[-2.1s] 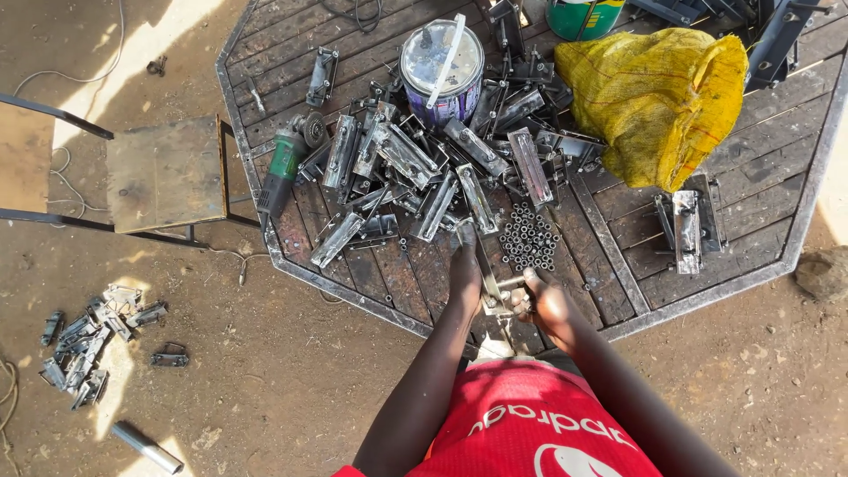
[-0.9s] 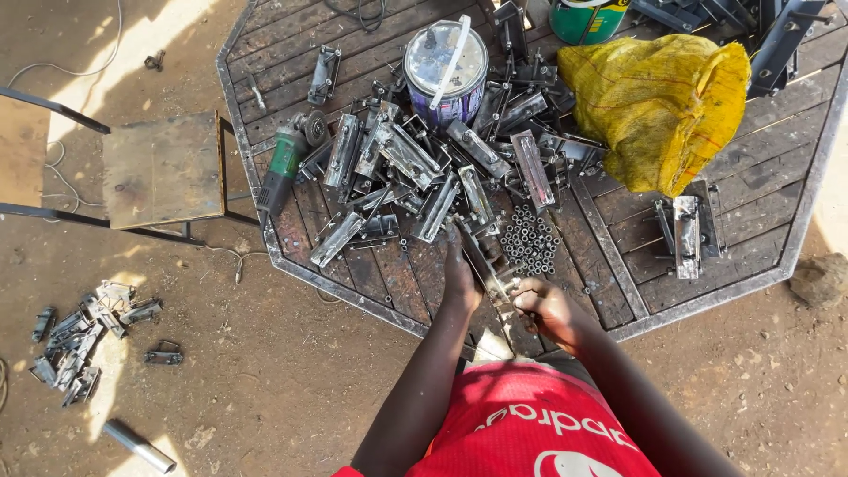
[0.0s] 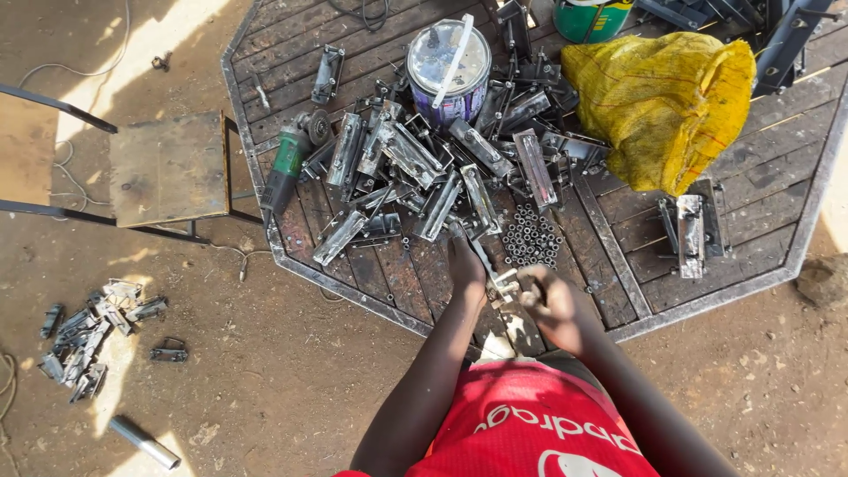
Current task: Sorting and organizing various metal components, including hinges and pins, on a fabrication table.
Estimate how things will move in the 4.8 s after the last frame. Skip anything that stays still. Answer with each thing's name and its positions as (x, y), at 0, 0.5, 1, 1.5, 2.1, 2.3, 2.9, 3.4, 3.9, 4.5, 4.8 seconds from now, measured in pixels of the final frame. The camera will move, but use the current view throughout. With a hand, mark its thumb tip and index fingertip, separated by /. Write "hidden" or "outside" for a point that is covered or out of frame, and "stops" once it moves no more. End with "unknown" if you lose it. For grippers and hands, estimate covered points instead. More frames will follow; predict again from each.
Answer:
metal hinge bracket with bolts: (488, 269) (491, 265) (499, 266) (496, 259) (495, 256) (500, 259) (504, 261) (512, 279) stops
left hand: (457, 236)/(467, 238) (454, 236)/(461, 233) (469, 228)/(496, 237) (466, 223)/(495, 230) (464, 222)/(491, 230) (467, 220)/(497, 231) (475, 216)/(504, 226) (512, 226)/(519, 232) (517, 231)/(520, 234) stops
right hand: (523, 300)/(512, 291) (524, 298)/(515, 289) (524, 280)/(524, 286) (529, 280)/(519, 283) (524, 287)/(518, 287) (527, 284)/(523, 288) (535, 275)/(527, 280) (560, 246)/(546, 234) (570, 250)/(553, 238) (562, 247)/(548, 224) (557, 250)/(548, 230)

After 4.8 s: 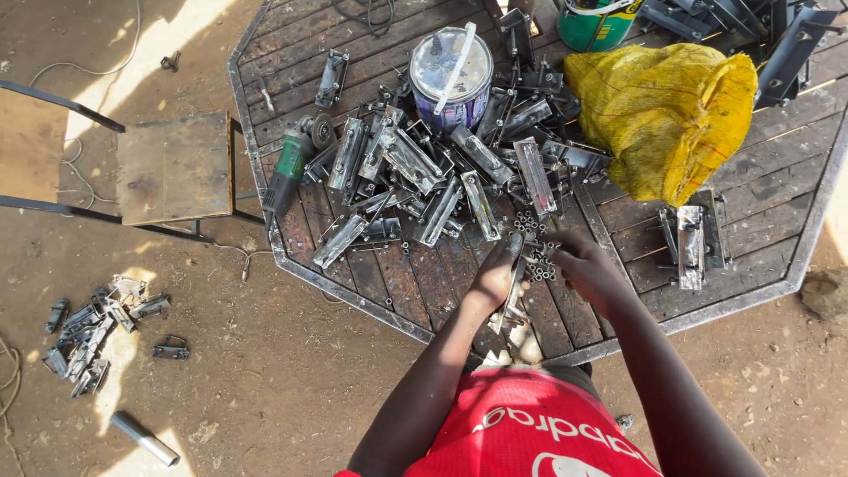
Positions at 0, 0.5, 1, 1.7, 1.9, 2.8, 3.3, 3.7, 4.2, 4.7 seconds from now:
metal hinge bracket with bolts: (513, 286) (525, 293) (522, 292) (536, 298) (549, 306) (616, 279) (648, 261) stops
yellow woven sack: (664, 117) (664, 117) (664, 117) (664, 117) (664, 117) (664, 117) (676, 97) (699, 24) (656, 73) (665, 84)
left hand: (520, 237)/(524, 238) (531, 265)/(529, 260) (530, 260)/(530, 259) (545, 262)/(551, 269) (563, 258)/(568, 261) (638, 234)/(613, 246) (696, 148)/(660, 151) (692, 20)/(683, 19) (601, 92)/(592, 93) (586, 140)/(580, 128)
right hand: (555, 257)/(547, 237) (558, 257)/(555, 253) (561, 258)/(552, 250) (578, 267)/(575, 254) (593, 258)/(591, 260) (688, 266)/(685, 275) (705, 140)/(705, 156) (730, 10)/(732, 14) (675, 57)/(694, 50) (590, 234)/(581, 241)

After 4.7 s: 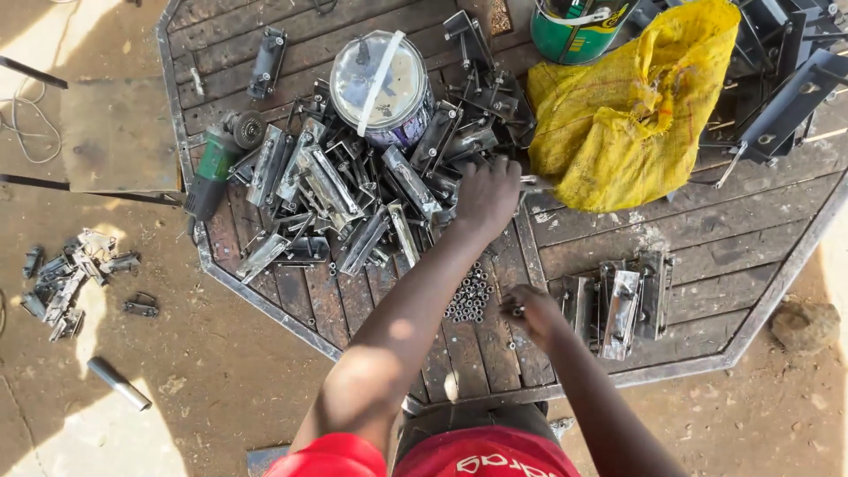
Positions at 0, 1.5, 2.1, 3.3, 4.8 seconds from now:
metal hinge bracket with bolts: (517, 184) (421, 310) (412, 304) (408, 303) (414, 314)
left hand: (515, 188)/(511, 173) (375, 274)/(410, 290) (368, 259)/(400, 282) (373, 266)/(396, 286) (397, 283)/(412, 305)
right hand: (514, 285)/(508, 285) (442, 335)/(445, 330) (433, 327)/(432, 323) (428, 333)/(431, 319) (438, 343)/(427, 320)

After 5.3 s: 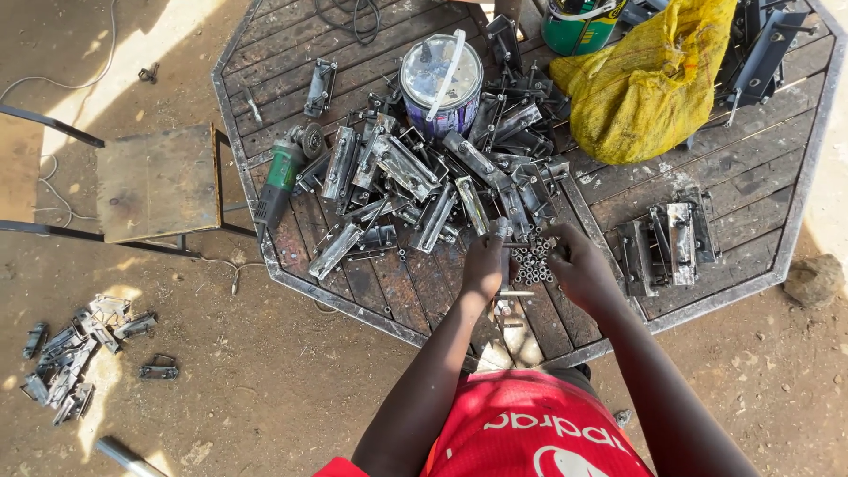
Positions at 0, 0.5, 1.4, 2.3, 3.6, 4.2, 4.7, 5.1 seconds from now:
metal hinge bracket with bolts: (504, 269) (506, 271) (513, 282) (515, 279) (494, 283) stops
left hand: (501, 223)/(512, 251) (507, 226)/(515, 253) (514, 230)/(518, 255) (513, 234)/(520, 255) (466, 231)/(485, 253) (472, 233)/(495, 259) (468, 232)/(486, 256) (473, 239)/(490, 264)
right hand: (548, 263)/(536, 243) (557, 254)/(546, 246) (546, 256)/(530, 246) (551, 249)/(535, 243) (533, 301)/(534, 284) (524, 288)/(525, 282) (522, 291)/(515, 275) (517, 288)/(517, 289)

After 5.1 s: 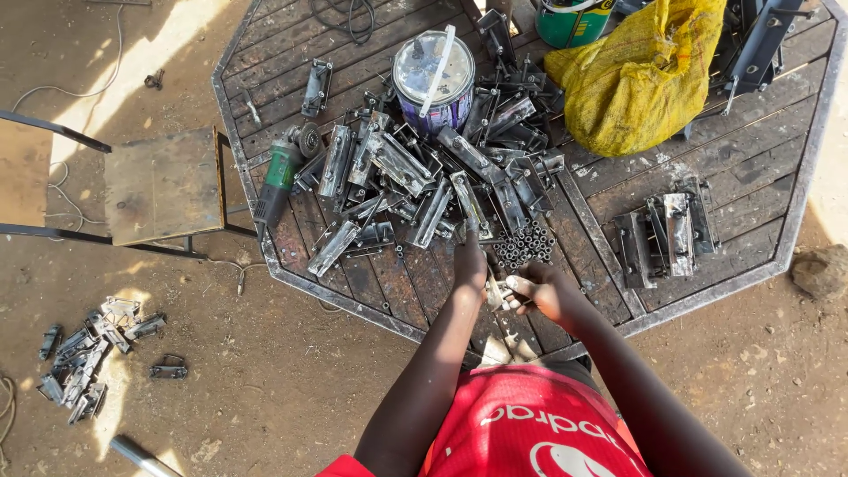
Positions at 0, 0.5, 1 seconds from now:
metal hinge bracket with bolts: (490, 276) (493, 283) (476, 301)
left hand: (469, 231)/(486, 256) (486, 226)/(480, 250) (480, 240)/(469, 262)
right hand: (512, 279)/(512, 280) (516, 289)/(518, 289) (545, 284)/(541, 278)

